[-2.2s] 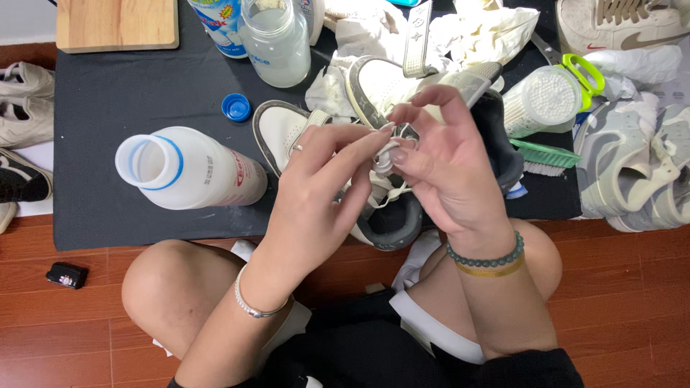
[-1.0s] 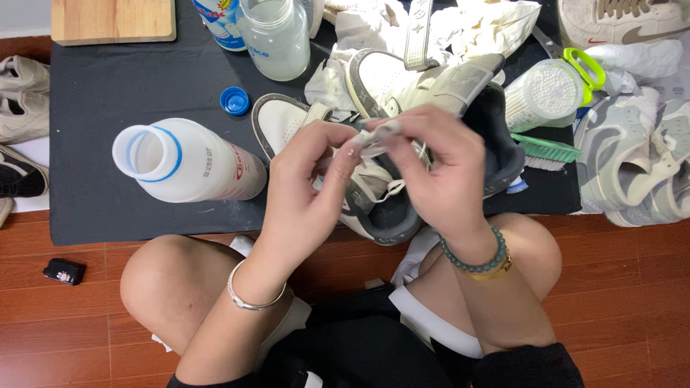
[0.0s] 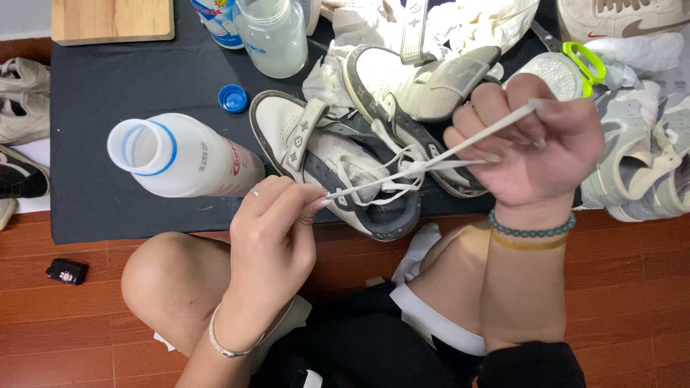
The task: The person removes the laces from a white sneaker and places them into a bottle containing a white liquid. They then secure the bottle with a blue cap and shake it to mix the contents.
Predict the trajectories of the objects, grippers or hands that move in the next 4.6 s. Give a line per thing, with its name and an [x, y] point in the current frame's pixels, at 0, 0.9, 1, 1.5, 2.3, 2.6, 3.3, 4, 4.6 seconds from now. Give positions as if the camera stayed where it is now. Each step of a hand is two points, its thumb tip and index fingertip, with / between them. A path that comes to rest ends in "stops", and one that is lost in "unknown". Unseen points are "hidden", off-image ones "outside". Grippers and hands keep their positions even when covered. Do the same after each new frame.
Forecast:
white shoelaces: [415, 168] [399, 167] [405, 167] [451, 163] [401, 147] [455, 152] [497, 123] [377, 173] [368, 184]
left hand: [313, 197]/[315, 196] [285, 215]/[301, 202] [288, 216]/[302, 200] [446, 213]/[439, 109] [386, 96]/[420, 75] [419, 152]/[476, 112] [423, 194]/[432, 132] [406, 208]/[413, 153] [382, 200]/[379, 103]
right hand: [545, 104]/[546, 139] [547, 94]/[560, 118] [554, 99]/[566, 116] [641, 81]/[586, 128] [479, 178]/[464, 61] [383, 190]/[389, 118] [484, 104]/[493, 79] [376, 189]/[352, 156] [390, 200]/[371, 178]

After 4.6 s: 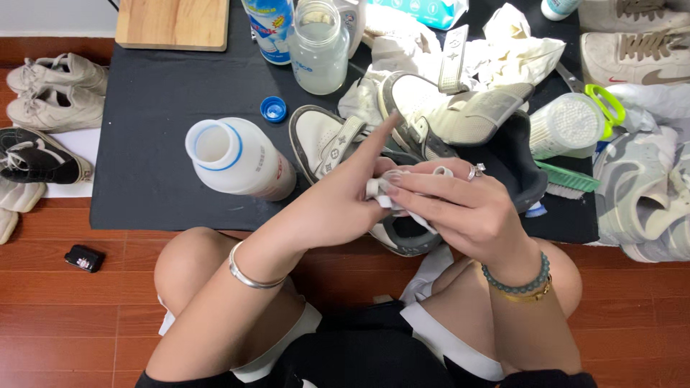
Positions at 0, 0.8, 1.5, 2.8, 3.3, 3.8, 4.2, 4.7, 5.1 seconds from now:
white shoelaces: [390, 192] [405, 193] [316, 152] [200, 123] [207, 132] [208, 143] [214, 147] [244, 152] [238, 152]
left hand: [403, 208]/[406, 122] [385, 201]/[393, 186] [292, 173]/[265, 148] [204, 141]/[188, 140] [215, 163]/[207, 160] [231, 186]/[192, 123] [296, 182]/[210, 113] [283, 176]/[223, 125] [283, 175]/[216, 118]
right hand: [409, 208]/[396, 185] [413, 203]/[402, 185] [330, 162]/[342, 130] [202, 126]/[184, 108] [229, 143]/[223, 124] [248, 163]/[227, 137] [245, 167]/[225, 147] [301, 97]/[268, 72] [279, 125]/[264, 101]

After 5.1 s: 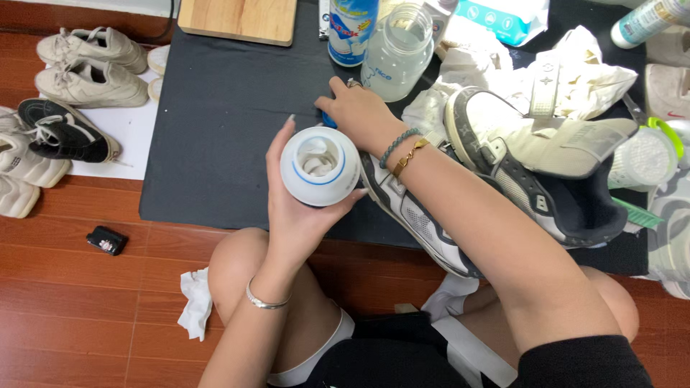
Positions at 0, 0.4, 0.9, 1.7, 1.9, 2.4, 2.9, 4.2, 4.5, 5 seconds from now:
white plastic bottle with red label: [319, 171] [325, 174] [328, 177] [337, 192] [336, 186] [339, 182] [356, 182] [417, 218] [413, 202] [420, 212]
blue bottle cap: [328, 117] [341, 77] [329, 158] [348, 184] [351, 177] [334, 156] [379, 133] [457, 220] [464, 181] [460, 178]
left hand: [361, 192]/[300, 126] [365, 190]/[313, 136] [369, 186]/[318, 132] [369, 204]/[342, 137] [366, 201]/[349, 138] [352, 203]/[354, 145] [387, 195]/[359, 134] [408, 237]/[416, 172] [420, 223]/[409, 159] [423, 227]/[414, 162]
right hand: [332, 128]/[320, 102] [339, 97]/[345, 58] [345, 184]/[316, 143] [369, 182]/[319, 163] [344, 211]/[342, 165] [333, 185]/[321, 147] [353, 158]/[378, 139] [445, 217]/[442, 186] [448, 164]/[415, 125] [446, 183]/[394, 132]

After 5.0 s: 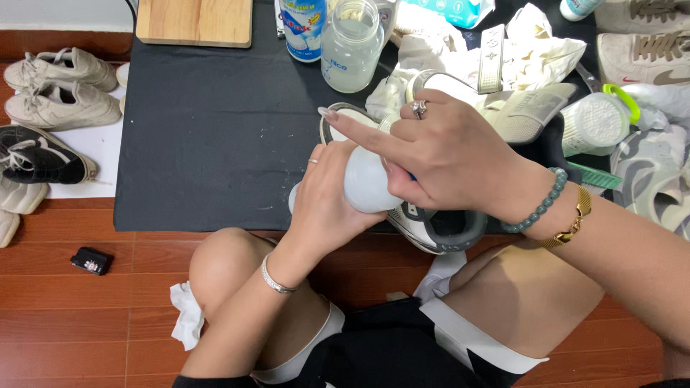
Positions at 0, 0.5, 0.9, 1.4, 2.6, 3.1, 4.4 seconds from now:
white plastic bottle with red label: [358, 183] [359, 174] [364, 173] [410, 190] [277, 155] [274, 100] [167, 58]
blue bottle cap: [403, 154] [403, 154] [451, 145] hidden [180, 105] [261, 33] [64, 4]
left hand: [384, 208]/[365, 146] [384, 196]/[357, 129] [339, 208]/[344, 142] [357, 251]/[365, 162] [336, 179]/[304, 150] [319, 127]/[252, 91] [198, 65]/[132, 55]
right hand: [391, 159]/[332, 115] [367, 166]/[367, 100] [427, 127]/[409, 115] [497, 114]/[476, 71] [517, 136]/[466, 106] [470, 159]/[478, 111] [450, 173]/[444, 132]

